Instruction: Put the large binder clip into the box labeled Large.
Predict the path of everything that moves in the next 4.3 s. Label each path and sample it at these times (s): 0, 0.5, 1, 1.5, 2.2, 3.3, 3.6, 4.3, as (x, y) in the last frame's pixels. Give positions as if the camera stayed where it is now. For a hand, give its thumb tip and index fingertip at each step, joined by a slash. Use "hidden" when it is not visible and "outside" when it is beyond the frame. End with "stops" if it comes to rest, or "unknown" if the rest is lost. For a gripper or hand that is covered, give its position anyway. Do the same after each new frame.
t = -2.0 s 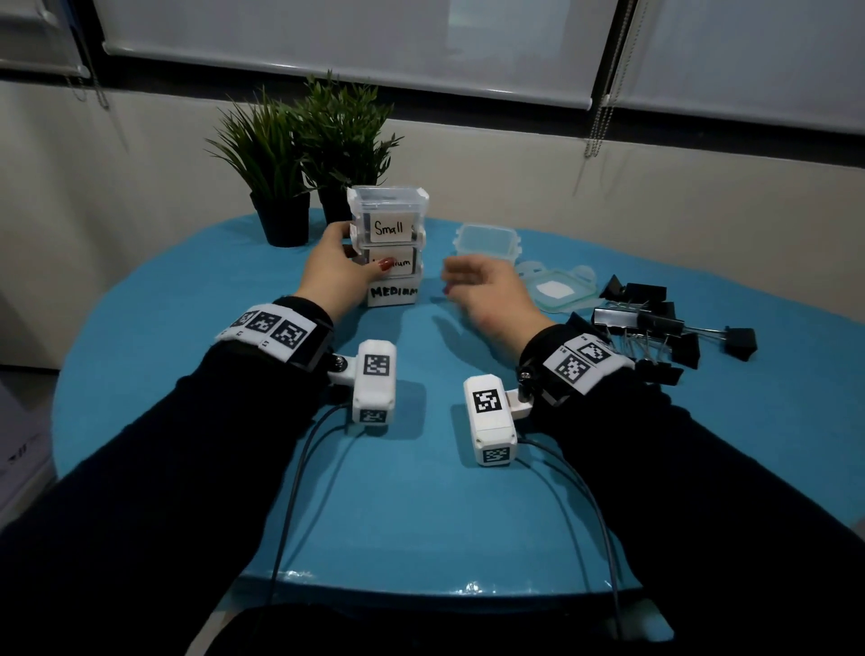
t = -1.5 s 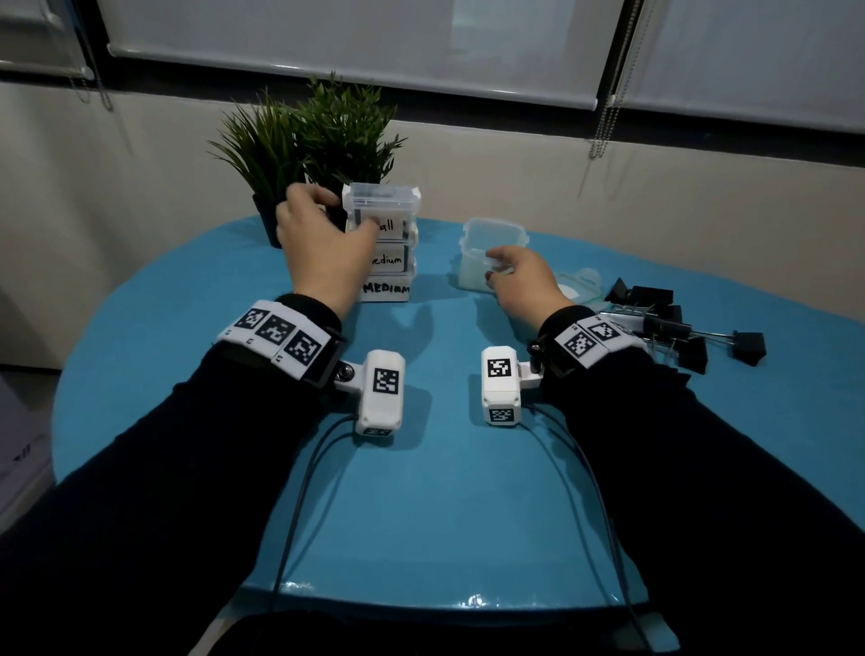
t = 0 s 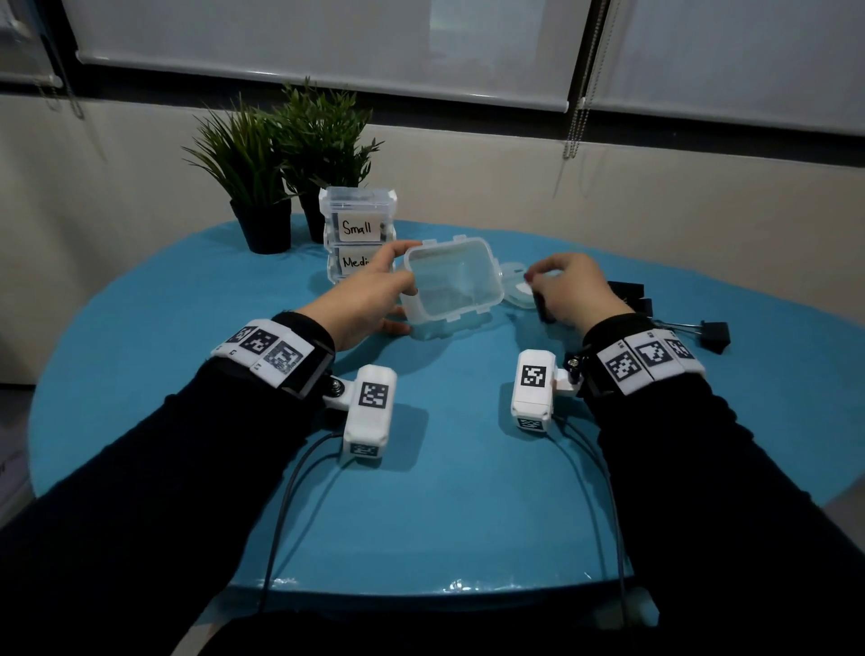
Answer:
open clear plastic box: (453, 284) (447, 281) (459, 282) (464, 285) (460, 291) (459, 291) (463, 289) (468, 298)
large black binder clip: (543, 306) (484, 263) (440, 317) (429, 316) (431, 319) (437, 319) (435, 322) hidden
large black binder clip: hidden hidden hidden hidden hidden (486, 288) (481, 311) (486, 315)
left hand: (412, 290)/(429, 252) (420, 294)/(420, 254) (436, 291)/(438, 261) (435, 303)/(442, 258) (432, 319)/(436, 256) (439, 316)/(438, 260) (438, 318)/(441, 261) (440, 331)/(442, 256)
right hand: (527, 275)/(527, 275) (498, 243)/(501, 237) (451, 316)/(433, 296) (427, 317)/(433, 327) (571, 314)/(570, 320) (482, 294)/(472, 283) (479, 313)/(453, 314) (490, 322)/(459, 321)

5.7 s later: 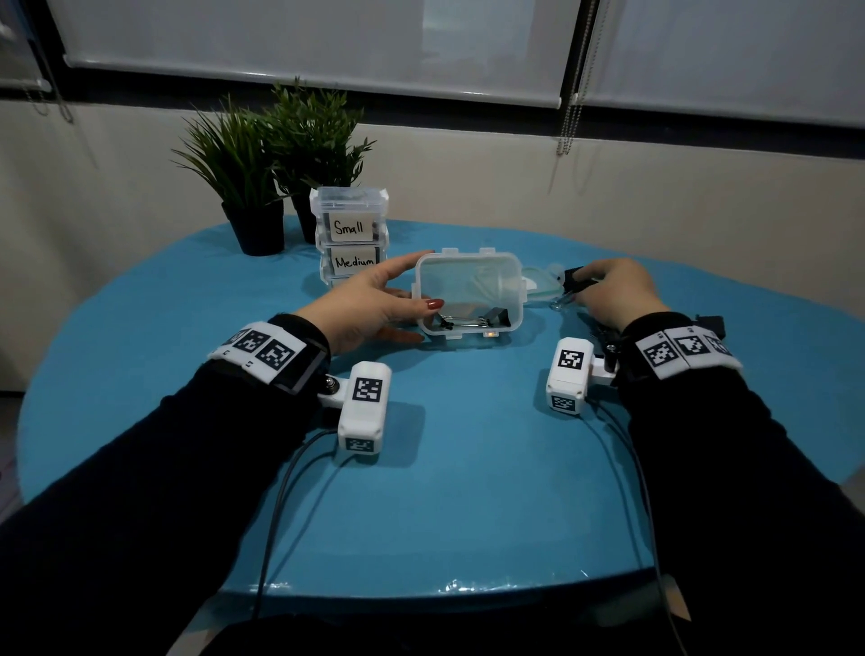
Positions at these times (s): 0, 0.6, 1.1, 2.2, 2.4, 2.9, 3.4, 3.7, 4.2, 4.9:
open clear plastic box: (469, 292) (474, 293) (474, 292) (470, 292) (467, 293) (467, 292) (469, 292) (474, 296) (540, 278) (559, 300)
large black binder clip: (496, 319) (504, 319) (504, 318) (503, 315) (502, 318) (496, 320) (526, 314) (543, 310) (573, 304) (589, 325)
large black binder clip: (578, 280) (571, 278) (584, 248) (474, 265) (473, 288) (446, 300) (445, 303) (473, 304) (519, 307) (531, 323)
large black binder clip: hidden (548, 286) (570, 276) (570, 276) (570, 276) (570, 276) (570, 276) (570, 276) hidden hidden
large black binder clip: (711, 326) (711, 326) (711, 326) (711, 326) (711, 326) (711, 326) (711, 326) (711, 326) (711, 326) (663, 289)
left hand: (438, 311)/(439, 261) (443, 312)/(441, 263) (442, 310)/(441, 261) (441, 311)/(437, 265) (440, 315)/(438, 265) (440, 314)/(442, 265) (441, 309)/(443, 264) (456, 314)/(453, 261) (529, 297)/(510, 251) (542, 314)/(534, 268)
right hand: (578, 296)/(575, 277) (559, 310)/(564, 289) (593, 234)/(612, 210) (482, 273)/(493, 261) (473, 289)/(489, 282) (469, 305)/(470, 296) (468, 309)/(445, 307) (470, 313)/(452, 321) (577, 254)/(572, 243) (671, 327)/(670, 317)

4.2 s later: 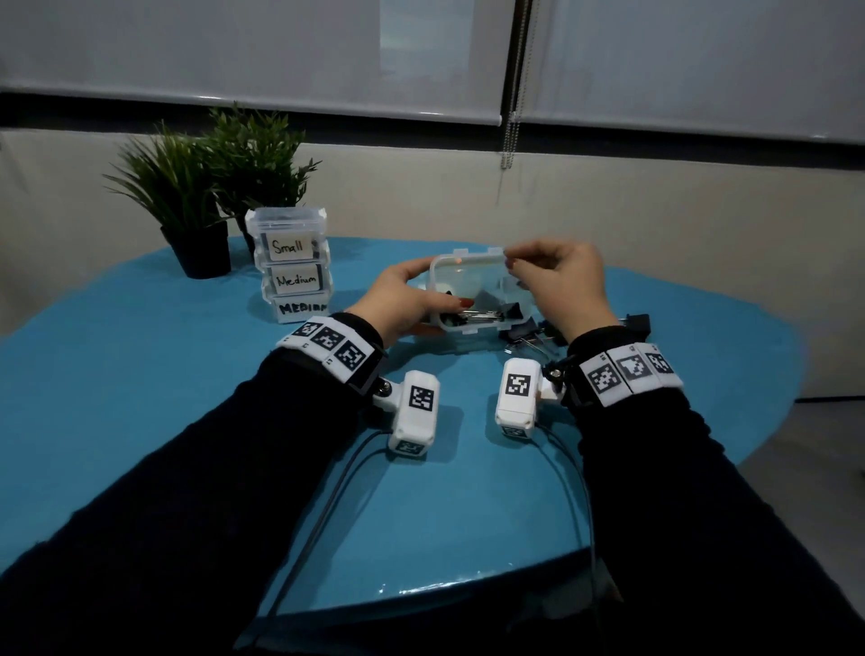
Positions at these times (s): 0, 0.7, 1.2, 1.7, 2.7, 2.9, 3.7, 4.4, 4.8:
open clear plastic box: (477, 289) (496, 309) (481, 305) stops
large black binder clip: (510, 312) (525, 331) (513, 328) hidden hidden hidden hidden hidden hidden
large black binder clip: (454, 318) (463, 333) (452, 331) hidden hidden hidden hidden hidden hidden
large black binder clip: (637, 325) (586, 293) (544, 267) (517, 309) (512, 319) stops
large black binder clip: hidden hidden hidden hidden hidden hidden hidden (562, 329) (568, 300)
left hand: (467, 308)/(450, 264) (480, 323)/(473, 279) (468, 321)/(460, 284) (467, 323)/(460, 283) (469, 308)/(460, 281) (464, 311)/(460, 276) (471, 322)/(467, 280) (465, 319)/(459, 280) (466, 318)/(460, 277)
right hand: (510, 265)/(503, 255) (608, 328)/(607, 319) (522, 271)/(532, 258) (499, 315)/(501, 310) (478, 326)/(500, 324) (500, 333)/(492, 305) (498, 331)/(485, 328) (553, 339)/(557, 322) (561, 328)/(574, 323)

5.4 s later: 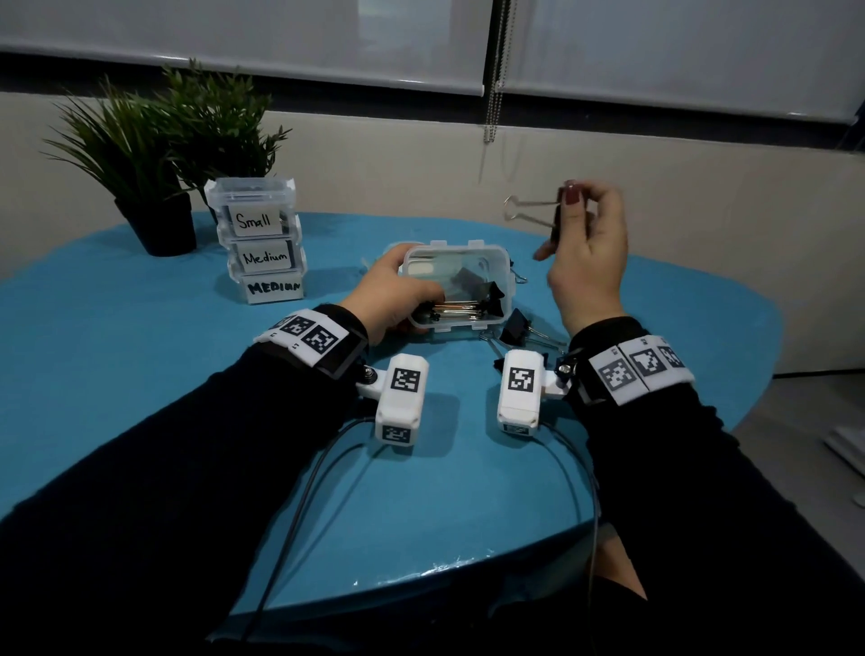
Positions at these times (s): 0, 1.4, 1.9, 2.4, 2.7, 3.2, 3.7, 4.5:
open clear plastic box: (457, 285) (444, 280) (445, 284) (450, 283) (447, 281) (448, 280) (451, 280) (436, 273)
large black binder clip: hidden hidden hidden hidden hidden (505, 259) (516, 273) (505, 283)
large black binder clip: (491, 295) hidden hidden hidden hidden (480, 289) (480, 290) (467, 282)
large black binder clip: (560, 216) (417, 280) (419, 283) (421, 281) (417, 277) (419, 276) hidden hidden
left hand: (441, 295)/(438, 254) (441, 324)/(439, 257) (445, 326)/(438, 256) (439, 309)/(435, 251) (431, 284)/(433, 249) (429, 280)/(429, 245) (431, 267)/(422, 238) (407, 268)/(443, 278)
right hand: (570, 191)/(567, 192) (433, 280)/(425, 278) (473, 287)/(436, 279) (465, 302)/(425, 303) (472, 291)/(433, 279) (540, 286)/(517, 266) (524, 300)/(523, 296) (538, 299)/(552, 305)

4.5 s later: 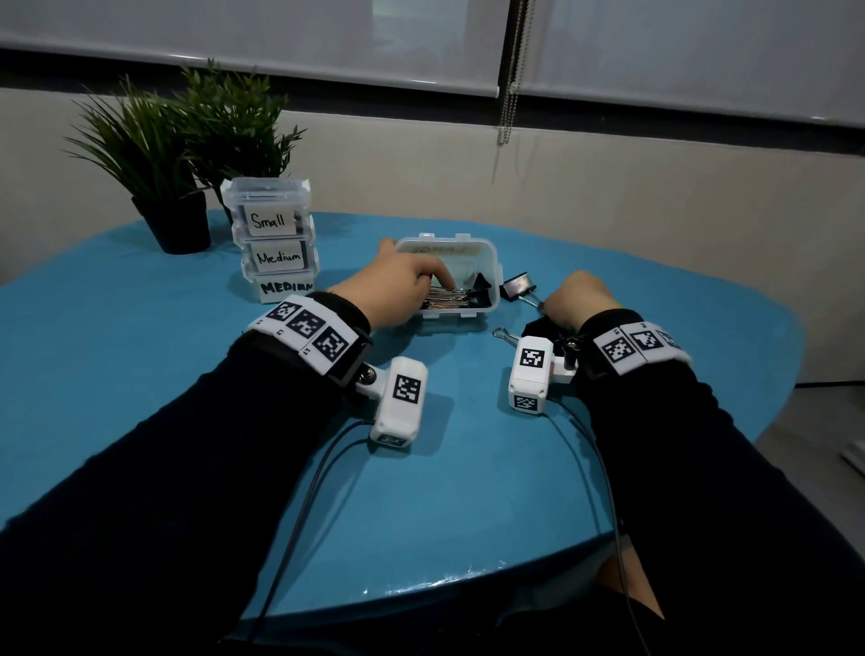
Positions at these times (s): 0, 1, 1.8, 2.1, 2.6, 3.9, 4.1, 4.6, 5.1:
large black binder clip: (518, 287) (515, 203) (487, 244) (487, 257) (483, 279) (476, 284) (478, 282) hidden hidden
large black binder clip: (539, 329) (539, 329) hidden hidden hidden (520, 230) (478, 202) (451, 252) (456, 248)
left hand: (420, 270)/(456, 280) (448, 285)/(427, 277) (446, 286)/(420, 281) (450, 289)/(422, 281) (453, 288)/(437, 261) (436, 271)/(435, 282) (439, 272)/(439, 272) (442, 272)/(434, 254) (441, 274)/(432, 253)
right hand: (551, 304)/(565, 310) (488, 251)/(519, 203) (468, 243)/(471, 245) (459, 271)/(486, 259) (453, 289)/(473, 279) (515, 213)/(526, 209) (487, 220)/(482, 185) (466, 263)/(468, 253) (463, 263)/(475, 253)

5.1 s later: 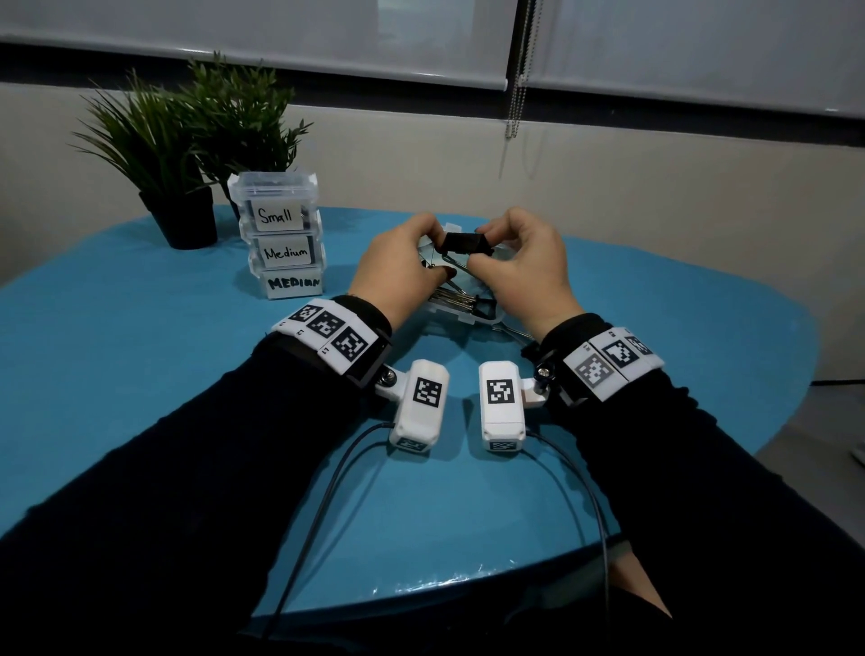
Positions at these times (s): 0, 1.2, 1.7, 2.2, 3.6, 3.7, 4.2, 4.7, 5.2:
large black binder clip: (465, 243) (452, 233) (440, 244) (439, 260) (436, 260) (438, 260) (433, 260) (429, 260) (426, 252)
large black binder clip: hidden hidden hidden hidden hidden hidden hidden (513, 288) (519, 207)
left hand: (450, 270)/(441, 249) (463, 276)/(420, 216) (453, 276)/(424, 216) (461, 282)/(428, 224) (440, 273)/(458, 255) (440, 275)/(460, 253) (445, 257)/(451, 266) (436, 260)/(442, 247) (435, 260)/(418, 230)
right hand: (472, 258)/(484, 249) (465, 248)/(471, 239) (450, 253)/(444, 241) (446, 243)/(450, 240) (474, 262)/(475, 250) (477, 262)/(475, 248) (502, 283)/(485, 261) (513, 300)/(513, 283) (535, 207)/(545, 201)

